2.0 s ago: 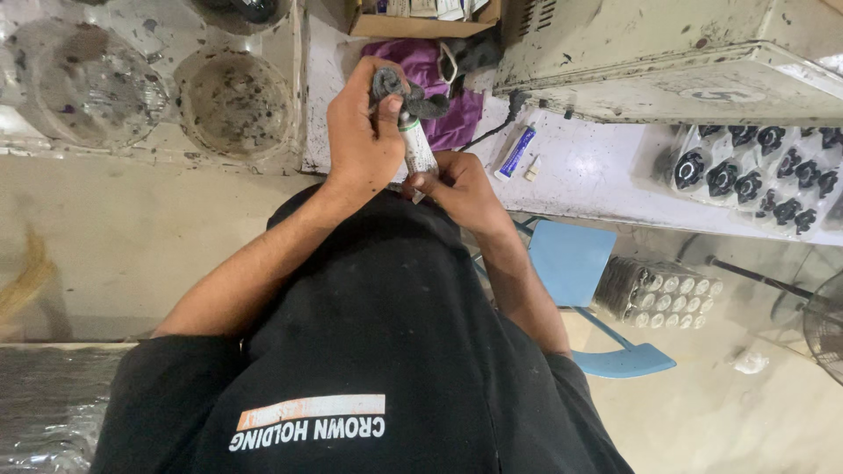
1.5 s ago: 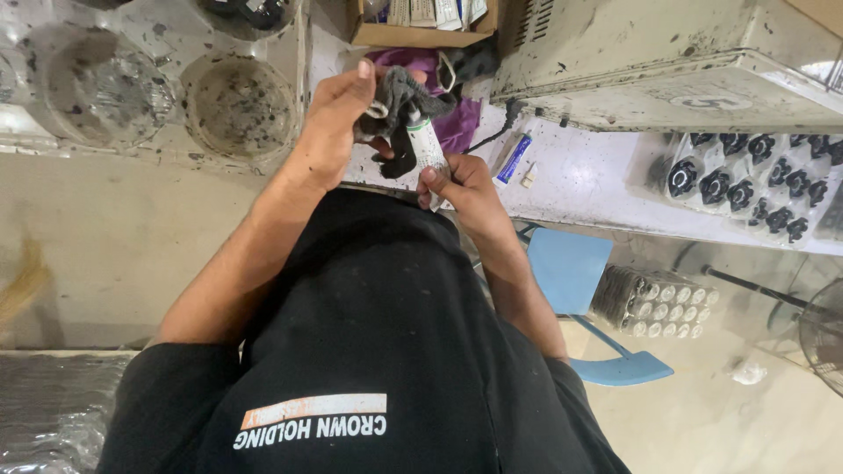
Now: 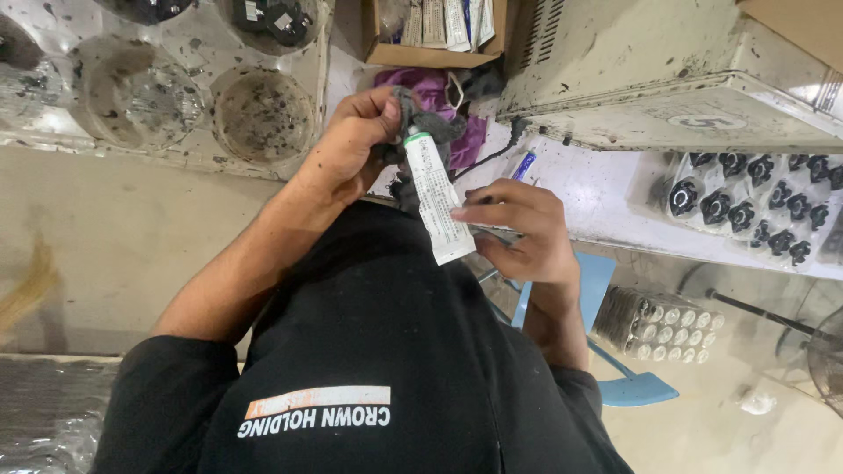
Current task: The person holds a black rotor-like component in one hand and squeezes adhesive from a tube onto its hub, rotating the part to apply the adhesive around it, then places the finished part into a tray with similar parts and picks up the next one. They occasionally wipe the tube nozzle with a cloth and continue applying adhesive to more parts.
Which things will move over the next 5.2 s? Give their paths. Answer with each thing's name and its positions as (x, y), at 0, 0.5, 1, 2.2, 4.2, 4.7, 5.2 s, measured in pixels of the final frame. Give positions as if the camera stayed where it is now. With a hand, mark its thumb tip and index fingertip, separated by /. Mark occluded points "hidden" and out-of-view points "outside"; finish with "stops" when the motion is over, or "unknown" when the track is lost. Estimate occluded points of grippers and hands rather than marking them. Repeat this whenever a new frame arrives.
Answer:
white and blue adhesive tube: (436, 192) (437, 178) (461, 158) (496, 122) (483, 77) (445, 83) (322, 13)
dark gray wiping cloth: (419, 125) (407, 112) (415, 122) (424, 111) hidden hidden hidden
left hand: (398, 100)/(414, 115) (396, 109)/(402, 103) (416, 131)/(412, 120) (431, 109)/(429, 102) unknown
right hand: (465, 246)/(460, 205) (440, 219)/(458, 179) (462, 184)/(477, 152) (513, 129)/(510, 117) (490, 92)/(499, 73) (451, 96)/(462, 80) (323, 28)/(363, 2)

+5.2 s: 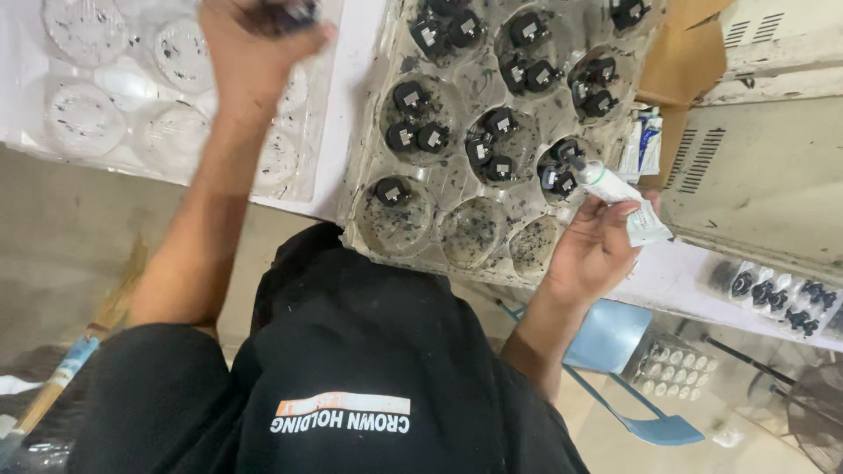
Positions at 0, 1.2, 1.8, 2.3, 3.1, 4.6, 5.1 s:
white and blue adhesive tube: (616, 196) (554, 228) (553, 227) (570, 203) (545, 208) (660, 191) (603, 202)
black rotor-like part: (279, 15) (472, 152) (471, 150) (479, 158) (471, 166) (380, 228) (380, 228)
left hand: (359, 48)/(336, 14) (473, 174)/(478, 122) (473, 173)/(475, 120) (469, 168)/(487, 135) (456, 167)/(488, 151) unknown
right hand: (629, 214)/(649, 195) (572, 249)/(593, 266) (573, 244)/(587, 270) (593, 226)/(615, 244) (562, 219)/(582, 249) (680, 209)/(679, 190) (591, 230)/(614, 212)

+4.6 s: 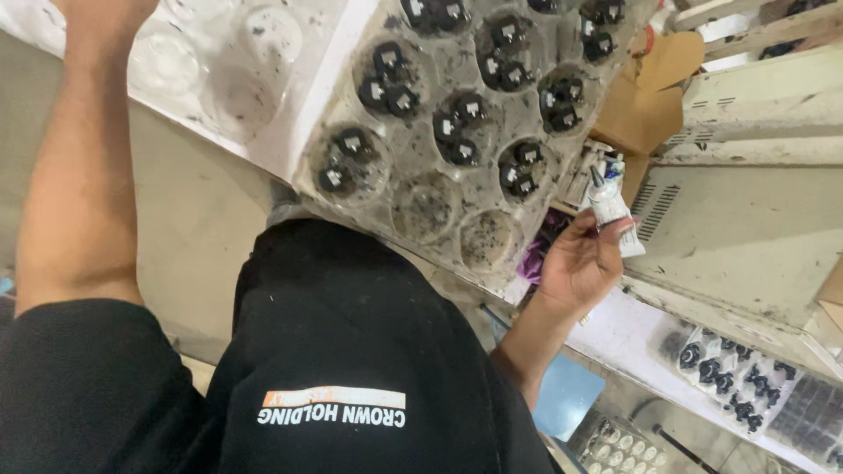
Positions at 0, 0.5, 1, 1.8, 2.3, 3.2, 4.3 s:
white and blue adhesive tube: (610, 208) (557, 210) (498, 168) (384, 145) (371, 145) (393, 137) (443, 159)
black rotor-like part: hidden hidden outside (310, 27) (319, 47) (339, 64) (332, 63)
right hand: (626, 226)/(628, 210) (543, 234)/(566, 222) (502, 184)/(518, 174) (396, 162)/(422, 198) (383, 154)/(405, 194) (404, 156)/(424, 198) (451, 186)/(478, 222)

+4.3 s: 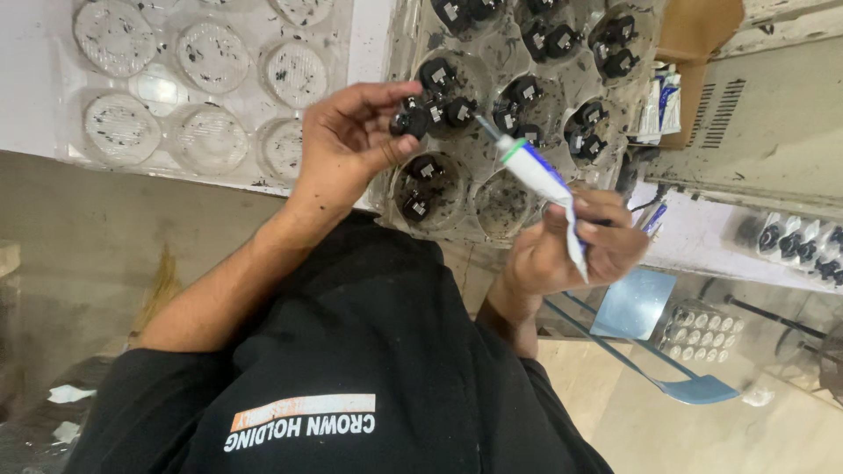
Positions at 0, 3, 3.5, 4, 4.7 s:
white and blue adhesive tube: (540, 178) (638, 230) (600, 180) (606, 228) (627, 224)
black rotor-like part: (411, 120) (448, 197) stops
black rotor-like part: hidden hidden outside (546, 155) (563, 158)
right hand: (558, 204)/(591, 229) (644, 243)/(648, 225) (614, 202)/(633, 199) (621, 247)/(661, 264) (650, 237)/(681, 270)

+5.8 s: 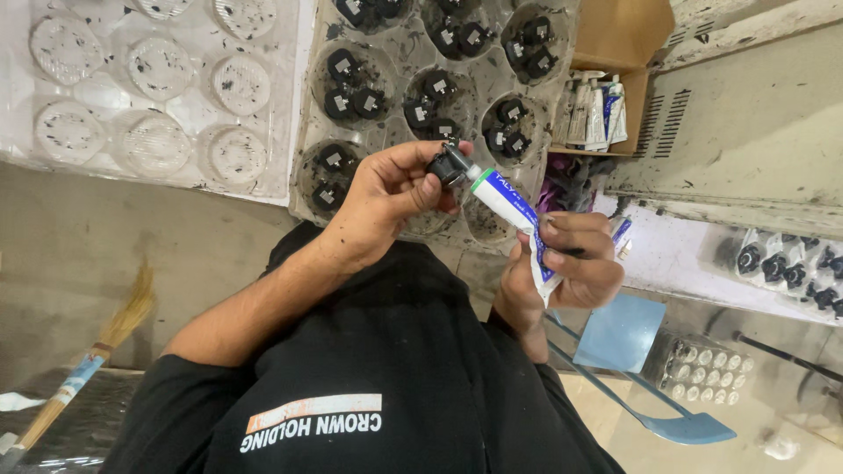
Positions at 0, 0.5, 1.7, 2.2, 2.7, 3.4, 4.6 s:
white and blue adhesive tube: (510, 207) (510, 213) (572, 194) (544, 179) (545, 186) (468, 243) (464, 229)
black rotor-like part: (447, 167) (439, 169) (426, 182) (426, 182) (426, 182) hidden hidden
black rotor-like part: hidden hidden hidden hidden outside (389, 136) (395, 142)
left hand: (436, 180)/(455, 149) (428, 177)/(455, 154) (289, 58)/(283, 43) unknown
right hand: (526, 225)/(564, 256) (529, 228)/(564, 260) (589, 202)/(602, 177) (549, 193)/(566, 180) (556, 208)/(575, 193) (486, 276)/(521, 309) (482, 259)/(514, 294)

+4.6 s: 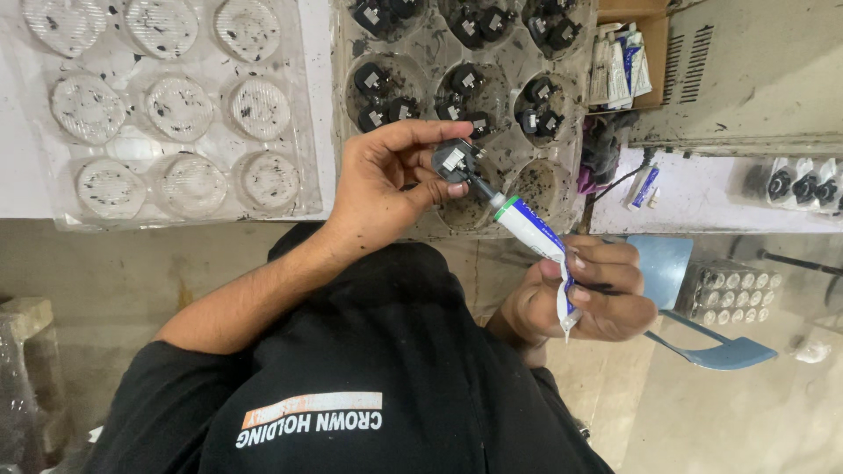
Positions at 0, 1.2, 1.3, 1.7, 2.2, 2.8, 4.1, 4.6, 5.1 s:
white and blue adhesive tube: (535, 233) (567, 212) (574, 216) (572, 231) (581, 231) (636, 216) (575, 198) (597, 210) (584, 170)
black rotor-like part: (453, 159) (478, 181) (486, 185) (499, 191) (504, 189) (473, 169) (472, 210) stops
left hand: (455, 184)/(464, 128) (473, 196)/(491, 157) (480, 202)/(500, 166) (490, 204)/(512, 174) (494, 197)/(516, 175) (473, 190)/(482, 152) unknown
right hand: (562, 262)/(594, 288) (594, 237)/(622, 245) (595, 244)/(625, 255) (586, 259)/(621, 268) (594, 255)/(629, 271) (659, 237)/(681, 261) (594, 208)/(611, 208) (614, 217)/(626, 208) (585, 181)/(608, 154)

